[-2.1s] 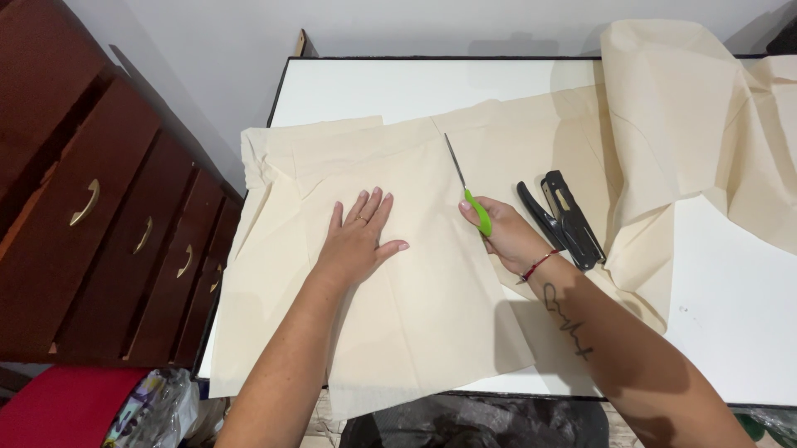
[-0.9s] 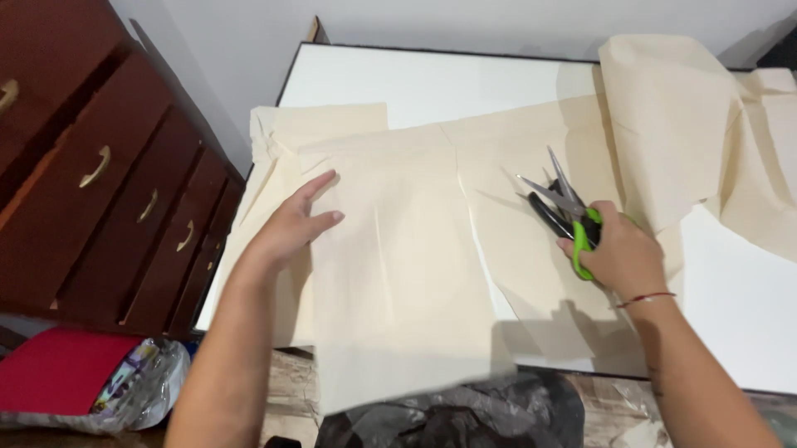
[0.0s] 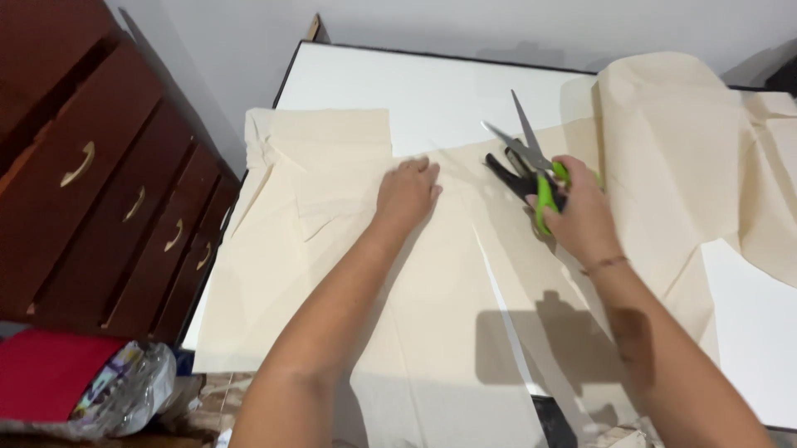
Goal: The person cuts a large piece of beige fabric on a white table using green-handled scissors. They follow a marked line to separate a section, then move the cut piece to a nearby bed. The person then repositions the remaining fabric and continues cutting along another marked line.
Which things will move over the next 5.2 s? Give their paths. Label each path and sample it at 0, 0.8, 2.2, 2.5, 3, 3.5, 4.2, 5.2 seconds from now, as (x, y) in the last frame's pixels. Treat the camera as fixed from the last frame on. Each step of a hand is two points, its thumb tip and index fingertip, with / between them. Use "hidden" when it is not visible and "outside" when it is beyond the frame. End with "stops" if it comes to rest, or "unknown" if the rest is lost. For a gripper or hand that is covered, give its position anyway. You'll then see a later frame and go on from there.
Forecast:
green-handled scissors: (542, 174) (524, 272) (478, 228) (478, 229) (472, 209) (472, 209) (467, 193) (456, 181)
beige fabric rectangle: (417, 317) (421, 313) (417, 305) (416, 306) (414, 302) (414, 304) (411, 302) (406, 301)
left hand: (439, 187)/(438, 167) (458, 235)/(456, 230) (456, 234)/(445, 237) stops
right hand: (526, 205)/(552, 160) (533, 272)/(530, 305) (476, 233)/(472, 256) (476, 239)/(470, 253) (474, 215)/(469, 230) (469, 217)/(467, 230) (463, 200)/(462, 216) (452, 188)/(451, 202)

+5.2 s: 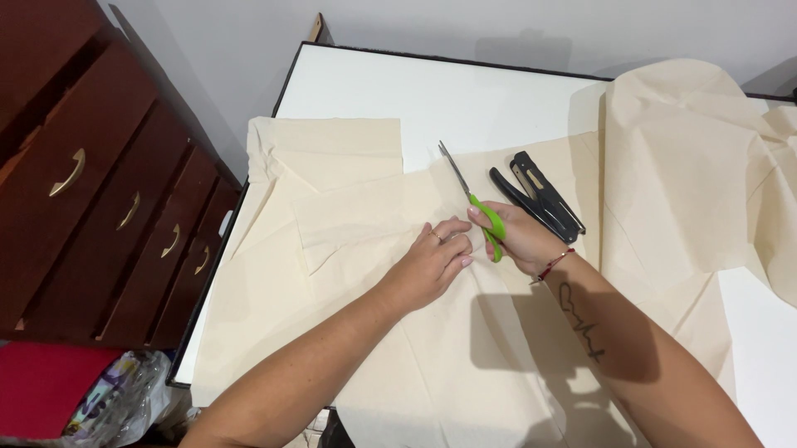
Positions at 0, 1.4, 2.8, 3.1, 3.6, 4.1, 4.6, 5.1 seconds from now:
green-handled scissors: (472, 199) (502, 224) stops
beige fabric rectangle: (420, 330) (426, 342) (321, 276) (333, 277) (334, 278) (355, 284) outside outside
left hand: (472, 260)/(460, 262) (281, 224)/(277, 188) (236, 343)/(207, 264) (276, 347)/(254, 296) (351, 405)/(351, 366) (349, 410)/(358, 389) outside outside
right hand: (468, 206)/(466, 220) (466, 263)/(479, 267) (393, 258)/(394, 228) (407, 286)/(412, 236) (504, 324)/(490, 318) (493, 362)/(480, 359) outside outside

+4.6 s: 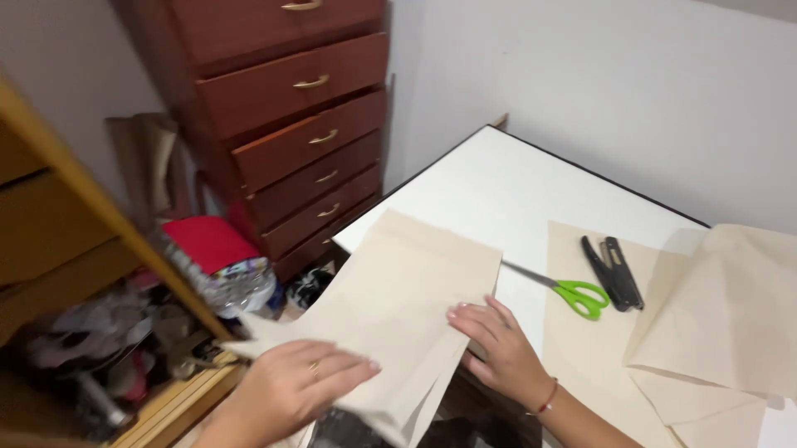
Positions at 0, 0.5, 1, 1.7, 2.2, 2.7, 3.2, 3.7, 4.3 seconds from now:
beige fabric rectangle: (392, 317) outside outside outside outside outside outside outside hidden
left hand: (346, 373)/(375, 365) outside outside outside unknown
right hand: (463, 347)/(449, 321) outside outside outside outside outside outside (394, 391)/(384, 377) (562, 347)/(553, 324)

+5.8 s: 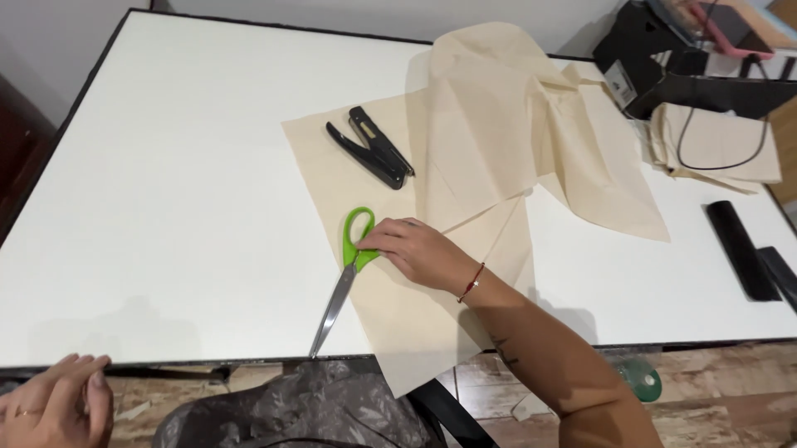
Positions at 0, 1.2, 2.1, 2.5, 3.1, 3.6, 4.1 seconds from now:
green-handled scissors: (350, 269) (201, 266) stops
black stapler: (372, 149) (372, 149) (372, 149) (372, 149) (372, 149) (372, 149) (286, 134)
large beige fabric sheet: (479, 187) (479, 187) (479, 187) (457, 195) (487, 226) (394, 214) (394, 214)
left hand: (102, 372)/(106, 356) (358, 276)/(362, 229) (337, 254)/(338, 202) (327, 258)/(339, 224) (259, 236)/(275, 210) (293, 202)/(293, 167) (279, 199)/(274, 170)
right hand: (380, 250)/(358, 245) (519, 182)/(529, 154) (515, 179)/(536, 141) (557, 172)/(577, 134) (710, 282)/(704, 265) (515, 208)/(509, 189) (294, 168)/(290, 134)

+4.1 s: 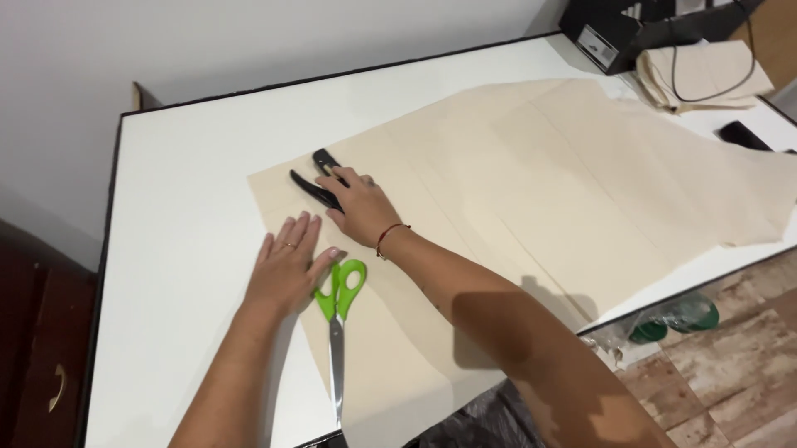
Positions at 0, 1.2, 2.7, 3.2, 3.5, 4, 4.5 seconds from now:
green-handled scissors: (336, 322) (336, 322) (303, 347) (356, 282) (573, 264) (639, 435) (596, 425)
black stapler: (326, 182) (508, 158) (522, 171) stops
large beige fabric sheet: (504, 218) (504, 218) (504, 218) (504, 218) (504, 218) (504, 218) (507, 251)
left hand: (339, 244)/(317, 219) (304, 265)/(294, 231) (310, 247)/(299, 239) (303, 239)/(303, 228) (347, 273)/(352, 260) (447, 388)/(497, 354) (450, 399)/(477, 372)
right hand: (332, 211)/(319, 182) (508, 180)/(511, 154) (352, 258)/(306, 304) (417, 241)/(368, 244) (592, 306)/(569, 251) outside/(632, 431) outside/(585, 422)

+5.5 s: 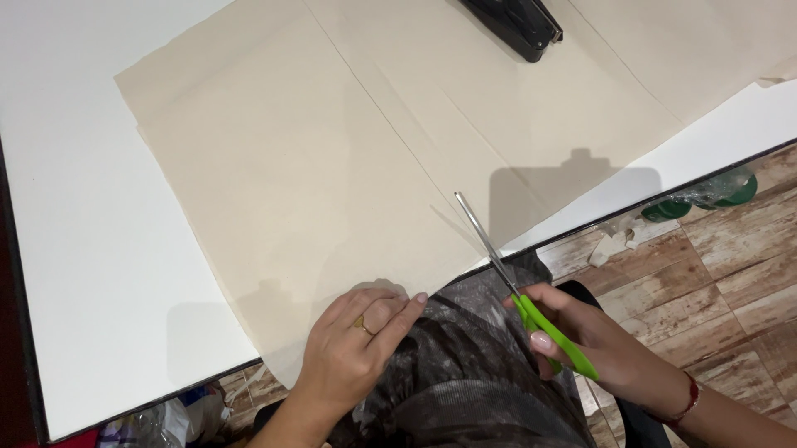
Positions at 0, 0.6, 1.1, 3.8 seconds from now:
green-handled scissors: (518, 297) (515, 295) (517, 301) (580, 139)
large beige fabric sheet: (405, 137) (405, 134) (407, 132) (415, 91)
left hand: (407, 309)/(420, 294) (408, 305)/(419, 292) (408, 305)/(419, 292) (406, 303)/(438, 263)
right hand: (530, 335)/(503, 307) (526, 333)/(499, 306) (526, 338)/(502, 312) (580, 184)/(559, 143)

